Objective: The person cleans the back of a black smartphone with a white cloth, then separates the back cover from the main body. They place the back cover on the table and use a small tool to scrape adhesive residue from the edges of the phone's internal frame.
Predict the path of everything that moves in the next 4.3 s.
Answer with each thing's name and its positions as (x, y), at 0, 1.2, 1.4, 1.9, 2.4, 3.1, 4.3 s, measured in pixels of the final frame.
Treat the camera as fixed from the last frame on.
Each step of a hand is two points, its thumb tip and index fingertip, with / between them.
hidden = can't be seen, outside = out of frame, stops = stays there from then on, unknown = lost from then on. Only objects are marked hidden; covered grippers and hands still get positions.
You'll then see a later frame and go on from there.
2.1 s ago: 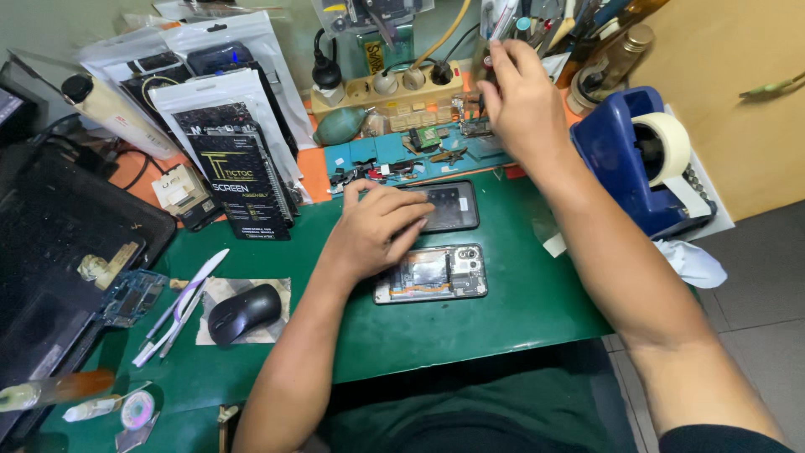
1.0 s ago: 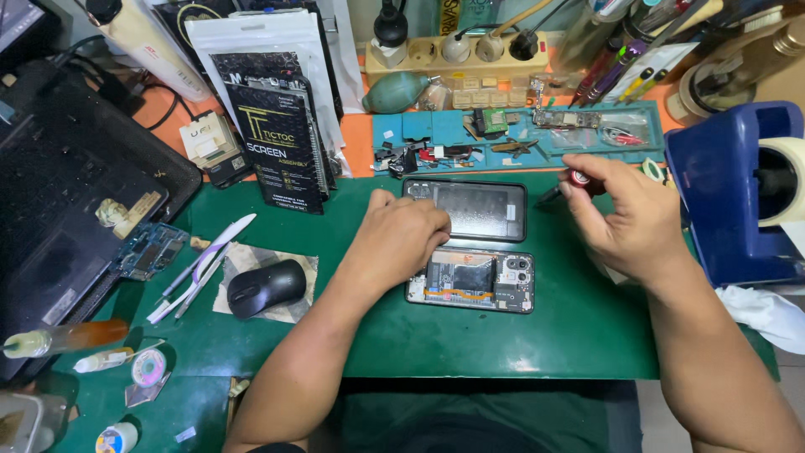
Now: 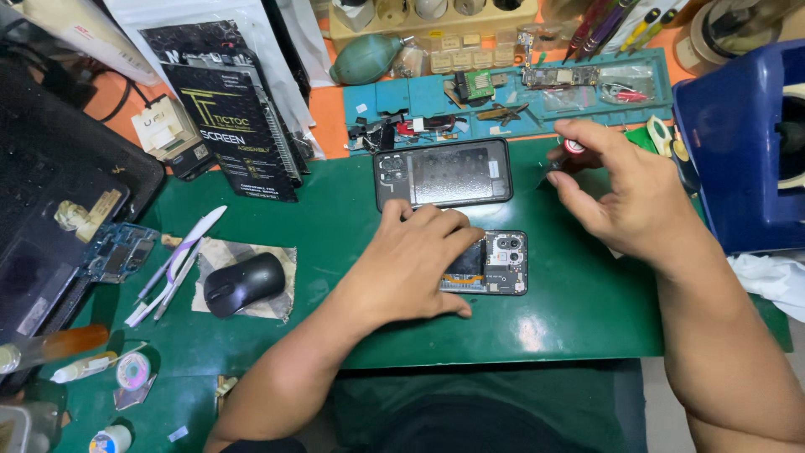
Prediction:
black precision screwdriver with red cap: (560, 160) (511, 212) (508, 212) (494, 232) (494, 222) (497, 214) (494, 222)
left hand: (469, 320)/(477, 235) (467, 289)/(454, 221) (466, 292)/(452, 222) (486, 231)/(471, 144) (490, 231)/(474, 135) (497, 238)/(472, 131) (482, 245)/(463, 148)
right hand: (558, 178)/(564, 128) (500, 226)/(515, 183) (497, 226)/(512, 183) (497, 232)/(482, 203) (497, 222)/(480, 190) (503, 216)/(491, 182) (503, 229)/(489, 190)

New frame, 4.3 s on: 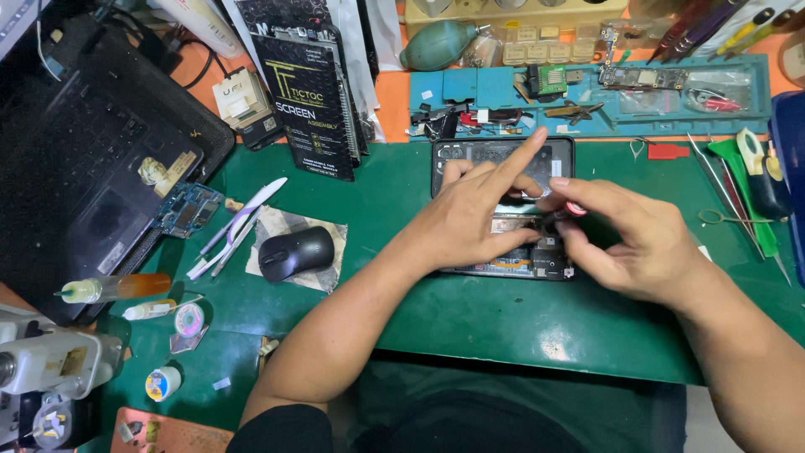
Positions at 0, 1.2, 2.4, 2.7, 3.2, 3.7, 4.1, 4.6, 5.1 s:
black precision screwdriver with red cap: (557, 218) (599, 169) (591, 197) (586, 207) (591, 202) stops
left hand: (539, 241)/(536, 139) (543, 194)/(551, 126) (531, 232)/(537, 146) (530, 230)/(540, 143) (578, 220)/(580, 109) (589, 217)/(573, 96) (573, 226)/(565, 104) (538, 202)/(541, 117) (540, 208)/(548, 124)
right hand: (565, 227)/(558, 184) (575, 183)/(640, 127) (571, 208)/(599, 161) (582, 216)/(580, 175) (569, 222)/(585, 166) (583, 205)/(583, 166) (581, 207)/(578, 168) (581, 209)/(577, 160) (584, 204)/(582, 156)

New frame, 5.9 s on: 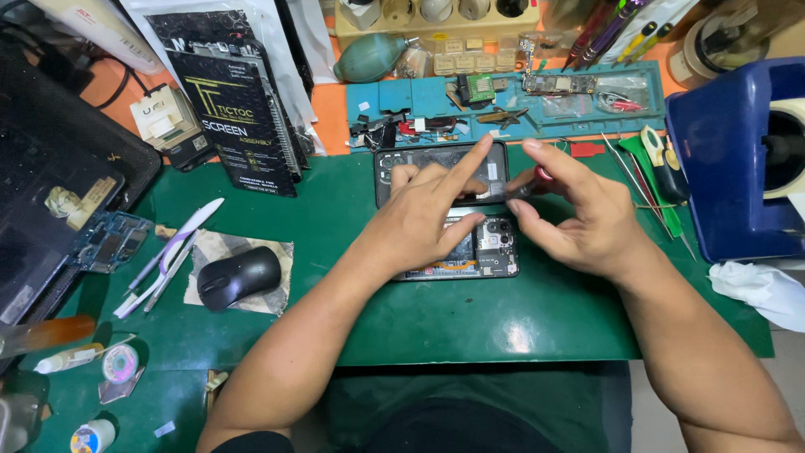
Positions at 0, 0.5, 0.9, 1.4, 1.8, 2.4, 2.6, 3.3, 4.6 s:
black precision screwdriver with red cap: (527, 186) (525, 192) (524, 188) (560, 175) (542, 188) (532, 198) (530, 205) (539, 205) (541, 192)
left hand: (479, 218)/(486, 140) (476, 219)/(482, 142) (480, 215)/(484, 138) (455, 185)/(459, 121) (450, 189)/(455, 122) (456, 195)/(460, 126) (457, 194)/(463, 127) (461, 198)/(466, 132) (468, 207)/(478, 141)
right hand: (515, 201)/(526, 142) (517, 205)/(519, 153) (516, 199)/(537, 142) (546, 192)/(566, 135) (535, 204)/(541, 152) (511, 211)/(532, 172) (527, 222)/(518, 175) (540, 212)/(534, 172) (532, 208)/(529, 152)

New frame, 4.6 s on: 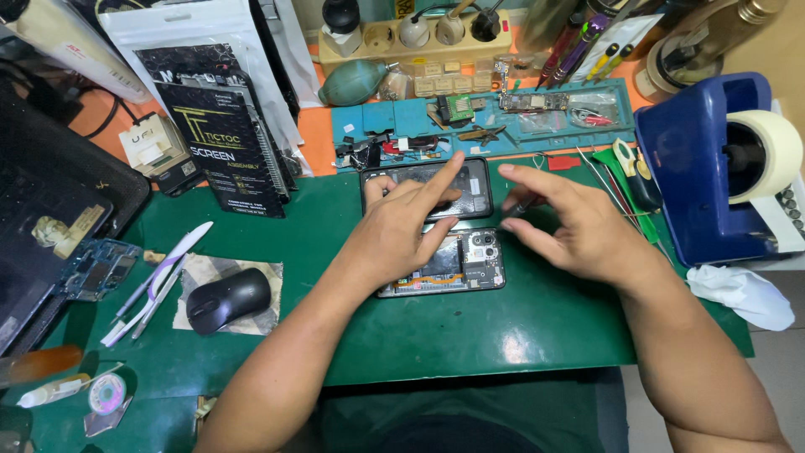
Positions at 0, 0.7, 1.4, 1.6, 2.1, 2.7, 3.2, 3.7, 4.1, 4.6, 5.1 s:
black precision screwdriver with red cap: (519, 206) (525, 201) (520, 192) (511, 195) (489, 239) (482, 243) (476, 252) (477, 247) (476, 248) (470, 253) (467, 249)
left hand: (452, 222)/(458, 159) (456, 223)/(461, 157) (464, 229)/(465, 155) (459, 218)/(467, 160) (427, 201)/(435, 140) (435, 209)/(439, 145) (444, 238)/(458, 159) (475, 261)/(462, 150) (481, 274)/(468, 161) (476, 271)/(477, 158) (472, 269)/(480, 173)
right hand: (512, 221)/(505, 169) (518, 215)/(513, 160) (510, 207)/(534, 140) (501, 209)/(534, 143) (486, 246)/(478, 202) (479, 255)/(468, 219) (478, 268)/(453, 221) (463, 269)/(456, 219) (470, 265)/(461, 222) (473, 262)/(456, 230) (469, 260)/(455, 225)

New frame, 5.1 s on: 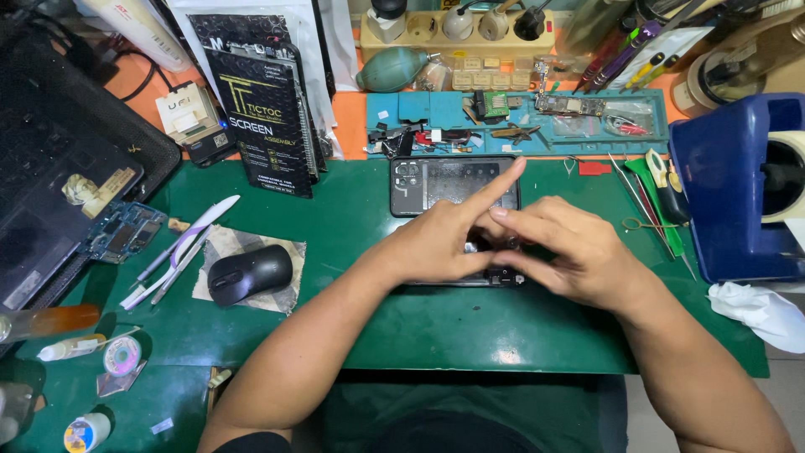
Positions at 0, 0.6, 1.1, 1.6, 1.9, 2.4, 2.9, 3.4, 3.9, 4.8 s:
black precision screwdriver with red cap: (503, 242) (533, 228) (520, 233) (538, 214) (538, 242) (534, 245) (532, 253) hidden hidden (545, 241)
left hand: (502, 263)/(522, 167) (490, 257)/(502, 216) (480, 264)/(493, 227) (487, 224)/(485, 219) (456, 192)/(468, 176) (465, 200)/(474, 184) (517, 281)/(533, 184) (525, 273)/(528, 158) (527, 272)/(530, 161) (487, 250)/(512, 157)
right hand: (502, 254)/(494, 216) (522, 239)/(534, 186) (517, 246)/(511, 201) (529, 221)/(566, 171) (534, 262)/(526, 214) (525, 263)/(522, 219) (548, 264)/(524, 237) (551, 265)/(519, 245) (531, 280)/(518, 236) (552, 262)/(538, 214)

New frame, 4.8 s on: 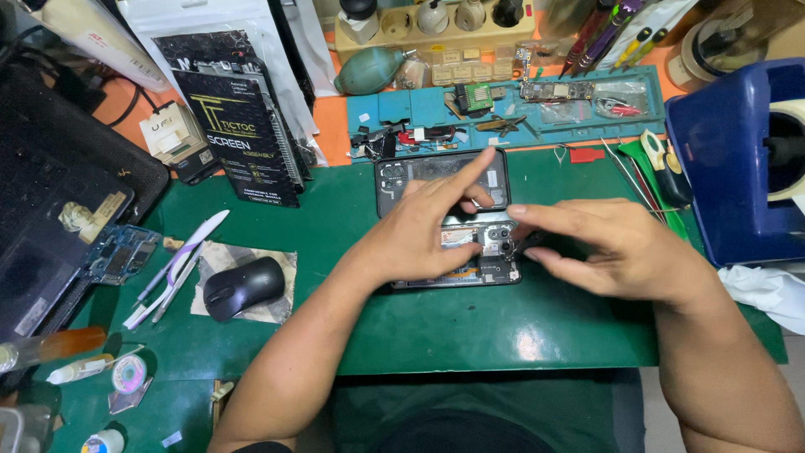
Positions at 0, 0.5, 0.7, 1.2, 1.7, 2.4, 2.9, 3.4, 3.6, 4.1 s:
black precision screwdriver with red cap: (526, 240) (558, 182) (566, 176) (544, 210) (534, 218) (520, 234) (521, 232) (523, 233) (528, 224) (528, 222)
left hand: (472, 250)/(488, 154) (463, 193)/(468, 171) (449, 196)/(468, 164) (469, 202)/(465, 172) (471, 201)/(471, 191) (470, 200)/(472, 196) (472, 205)/(474, 197) (473, 208)/(476, 203) stops
right hand: (536, 261)/(515, 213) (540, 191)/(591, 137) (549, 184)/(595, 130) (539, 218)/(534, 172) (528, 233)/(517, 187) (523, 245)/(508, 212) (517, 264)/(502, 211) (539, 241)/(505, 217) (530, 240)/(508, 194) (538, 232)/(518, 181)

